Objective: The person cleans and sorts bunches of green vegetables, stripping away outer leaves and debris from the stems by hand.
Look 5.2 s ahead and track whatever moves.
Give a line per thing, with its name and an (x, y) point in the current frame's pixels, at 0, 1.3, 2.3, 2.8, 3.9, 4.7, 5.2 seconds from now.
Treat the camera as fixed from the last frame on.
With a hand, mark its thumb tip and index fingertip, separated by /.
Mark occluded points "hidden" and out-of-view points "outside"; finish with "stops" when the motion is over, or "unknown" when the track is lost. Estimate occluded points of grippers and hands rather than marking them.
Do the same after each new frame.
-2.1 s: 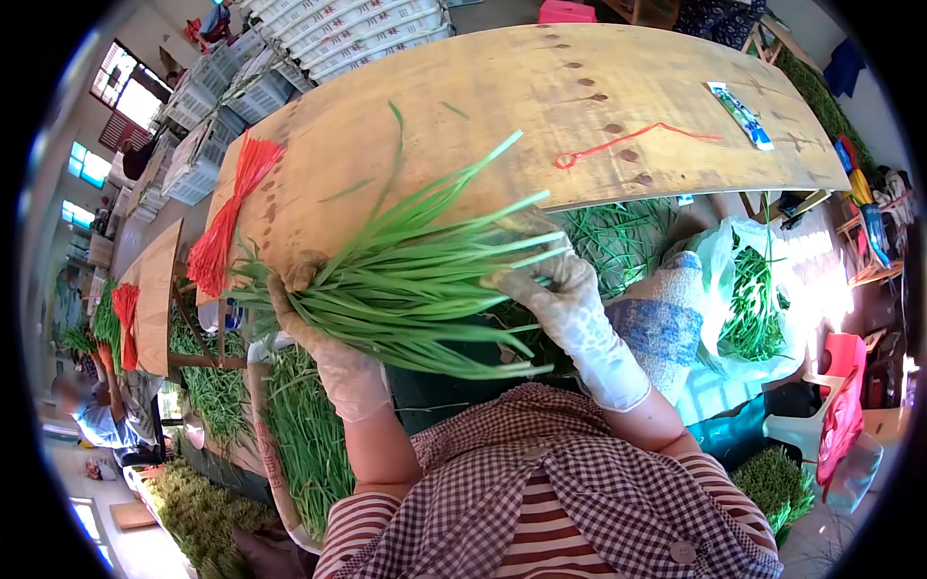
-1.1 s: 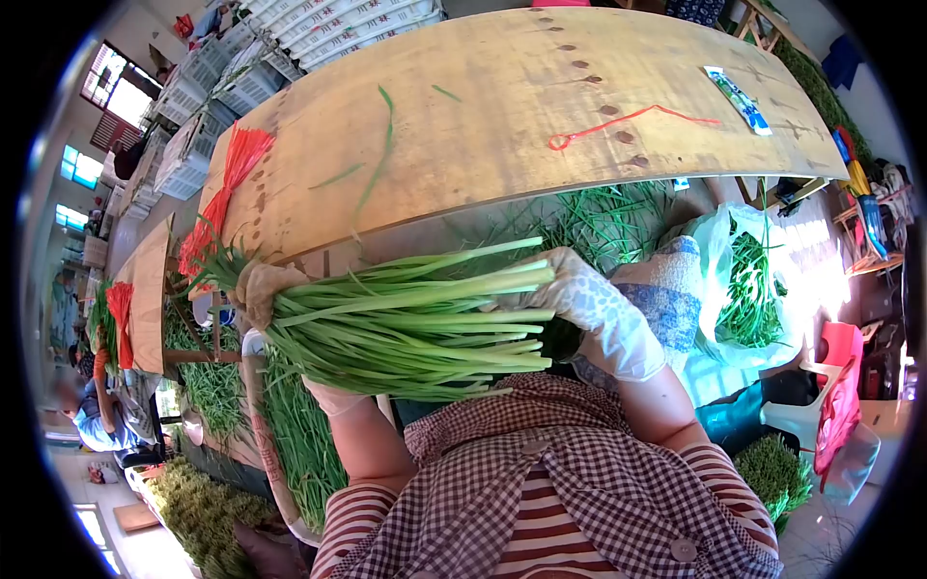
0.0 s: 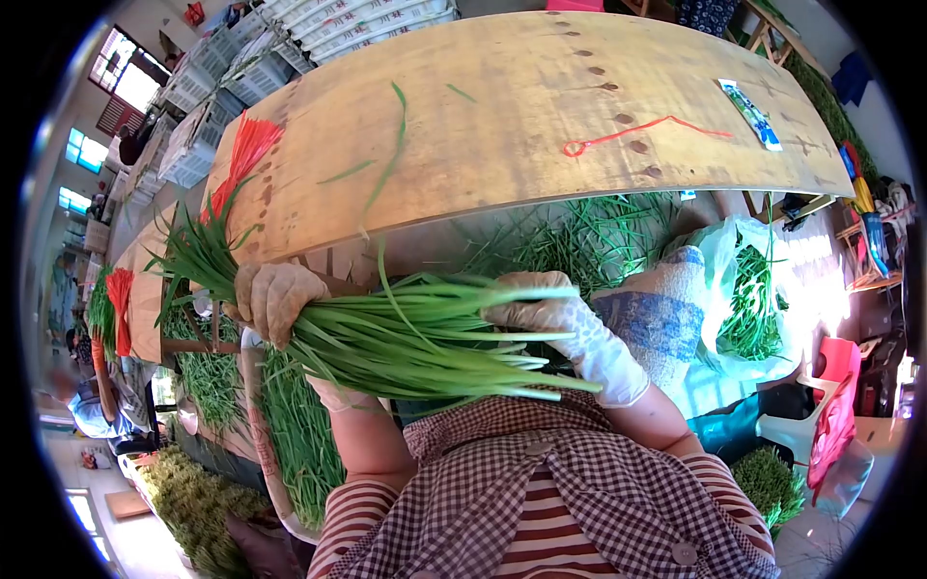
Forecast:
bunch of green garlic chives: (380, 336) (397, 128) (377, 129) (387, 134) (387, 149) (374, 151) (384, 156)
left hand: (228, 314)/(246, 315) (321, 88)/(311, 96) (408, 224)/(427, 225) (456, 226)/(475, 230) (415, 242)/(428, 240) (397, 231)/(396, 236) (407, 250)/(420, 245)
right hand: (489, 317)/(483, 309) (464, 147)/(475, 102) (428, 71)/(428, 68) (410, 74)/(422, 78) (436, 285)/(450, 277) (475, 286)/(477, 273) (426, 264)/(433, 259)

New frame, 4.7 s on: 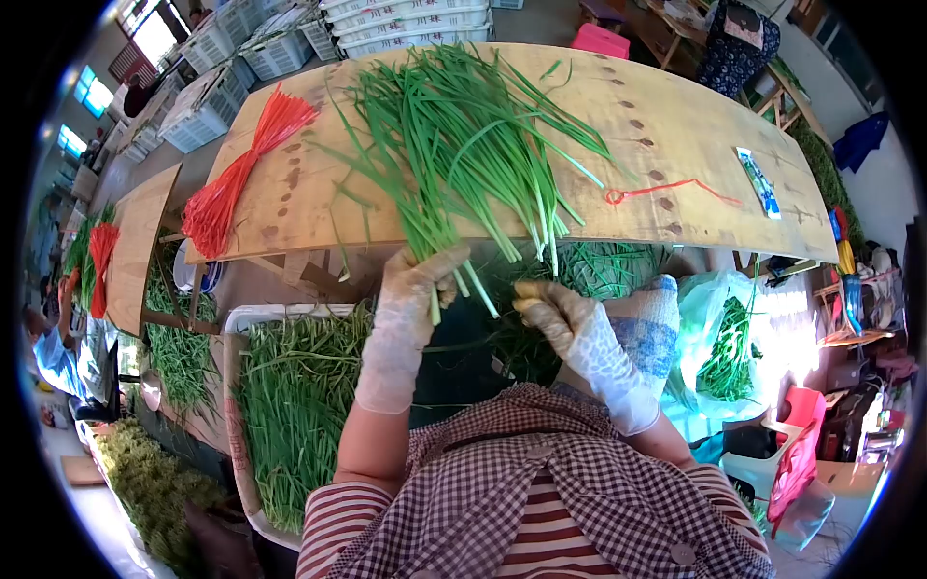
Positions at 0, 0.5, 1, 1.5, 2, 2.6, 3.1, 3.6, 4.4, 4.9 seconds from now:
bunch of green garlic chives: (449, 162) (448, 168) (440, 164) (444, 155) (446, 146) (447, 146) (440, 148) (439, 159) (431, 167) (451, 182)
left hand: (460, 247)/(454, 252) (460, 267)/(469, 263) (449, 255)/(460, 258) (453, 243)/(452, 239) (456, 234)/(473, 248) (478, 231)/(484, 235) (461, 233)/(470, 234) (456, 241)/(460, 236) (478, 253)/(477, 236) (492, 257)/(507, 246)
right hand: (526, 312)/(524, 299) (473, 283)/(475, 278) (498, 288)/(498, 282) (515, 250)/(522, 244) (589, 176)/(597, 173) (535, 213)/(551, 214) (578, 268)/(595, 258) (553, 194)/(569, 186) (585, 117)/(596, 122) (523, 301)/(520, 264)

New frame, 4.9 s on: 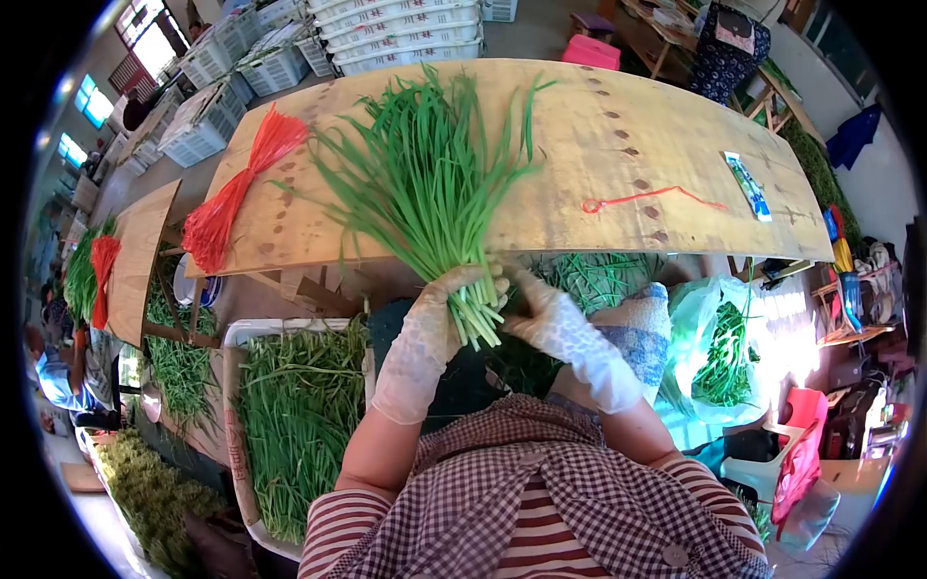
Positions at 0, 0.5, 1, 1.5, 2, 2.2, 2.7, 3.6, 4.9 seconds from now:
bunch of green garlic chives: (435, 200) (443, 197) (444, 194) (440, 194) (435, 194) (428, 195) (429, 199) (450, 185) (401, 69)
left hand: (474, 271)/(490, 259) (461, 251)/(489, 254) (480, 255)/(494, 259) (488, 268)/(491, 261) (483, 263)/(489, 259) (483, 268)/(484, 259) (477, 276)/(482, 270) (491, 304)/(500, 285) (519, 175)/(524, 160)
right hand: (508, 312)/(504, 277) (544, 308)/(543, 297) (510, 285)/(508, 275) (508, 285)/(515, 282) (540, 309)/(533, 308) (523, 294)/(523, 290) (531, 318)/(537, 311) (381, 252)/(365, 241) (467, 127)/(517, 68)

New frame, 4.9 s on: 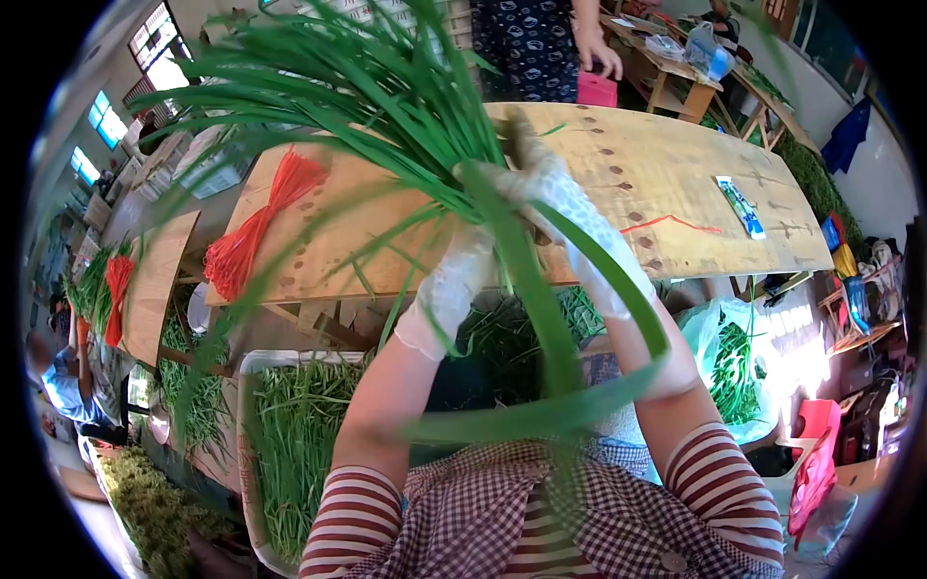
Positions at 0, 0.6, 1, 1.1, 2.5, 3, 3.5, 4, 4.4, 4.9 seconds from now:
bunch of green garlic chives: (413, 123) (461, 213) (466, 222) (459, 221) (443, 248) (441, 258) (439, 263) (444, 263) (426, 281) (417, 304)
left hand: (518, 216)/(523, 202) (513, 238)/(523, 237) (519, 241)/(534, 241) (506, 245)/(519, 244) (513, 314)/(510, 290) (502, 339)/(497, 305) (493, 325)/(503, 309) (500, 333)/(502, 330) (464, 400)/(459, 390) (444, 433)/(436, 425)
right hand: (471, 176)/(513, 119) (529, 312)/(526, 292) (587, 284)/(564, 257) (563, 281)/(568, 256) (538, 309)/(538, 311) (502, 307)/(516, 301) (513, 296)/(514, 291) (497, 296)/(504, 285) (484, 279)/(476, 274) (514, 176)/(514, 163)

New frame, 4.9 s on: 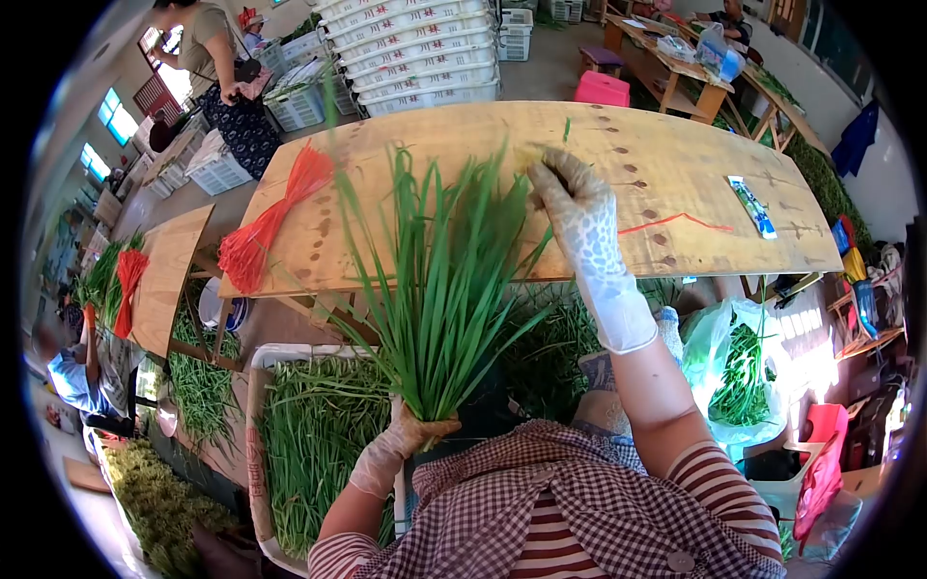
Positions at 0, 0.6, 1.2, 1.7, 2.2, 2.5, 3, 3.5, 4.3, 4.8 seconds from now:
bunch of green garlic chives: (435, 297) (442, 312) (451, 300) (506, 237) (474, 253) (474, 250) (475, 252) (474, 251) (466, 248) (462, 235)
left hand: (458, 426)/(450, 418) (464, 434)/(460, 419) (497, 400)/(490, 356) (491, 325)/(536, 329) (525, 318)/(534, 301) (534, 317)/(541, 302) (545, 296)/(550, 283) (532, 298)/(543, 290) (535, 302)/(537, 293) (463, 348)/(467, 327)
right hand: (534, 169)/(534, 157) (581, 175)/(550, 191) (447, 404)/(457, 320) (500, 293)/(512, 262) (541, 310)/(559, 294) (544, 343)/(551, 330) (592, 331)/(584, 304) (546, 334)/(550, 326) (542, 317)/(561, 280) (471, 297)/(481, 261)

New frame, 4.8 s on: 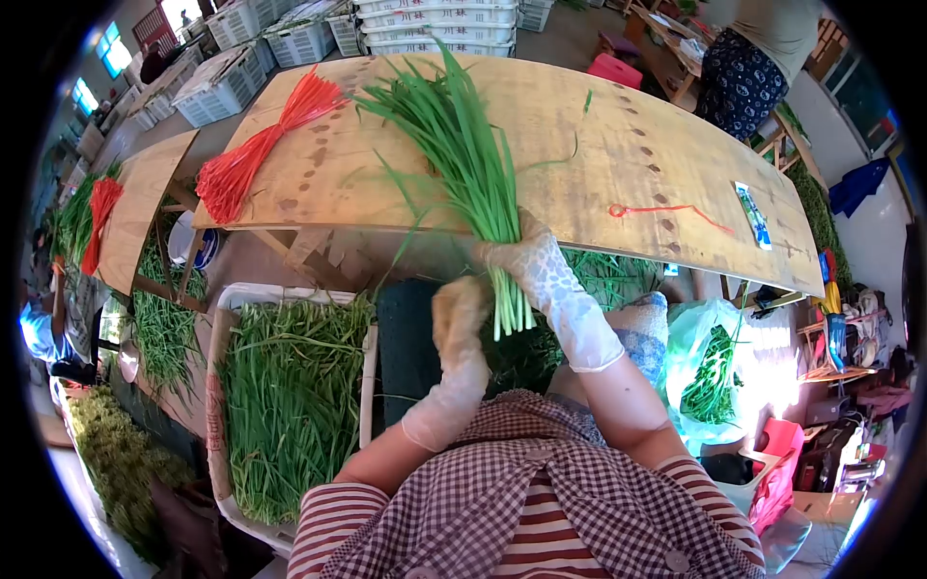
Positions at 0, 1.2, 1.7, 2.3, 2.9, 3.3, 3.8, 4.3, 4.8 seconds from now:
bunch of green garlic chives: (478, 181) (528, 311) (523, 294) (522, 294) (536, 291) (552, 294) (602, 277) (597, 263) (816, 92)
left hand: (467, 302)/(471, 280) (487, 258)/(483, 239) (364, 276)/(345, 267) (409, 269)/(406, 254) (494, 206)/(480, 203) (524, 208)/(508, 202) (371, 214)/(314, 181) (382, 269)/(349, 238) (650, 235)/(661, 215)
right hand: (480, 248)/(492, 212) (626, 423)/(621, 354) (609, 399)/(618, 337) (616, 394)/(622, 334) (620, 387)/(624, 325) (625, 390)/(629, 325) (647, 387)/(641, 345) (649, 384)/(645, 344) (801, 108)/(798, 88)

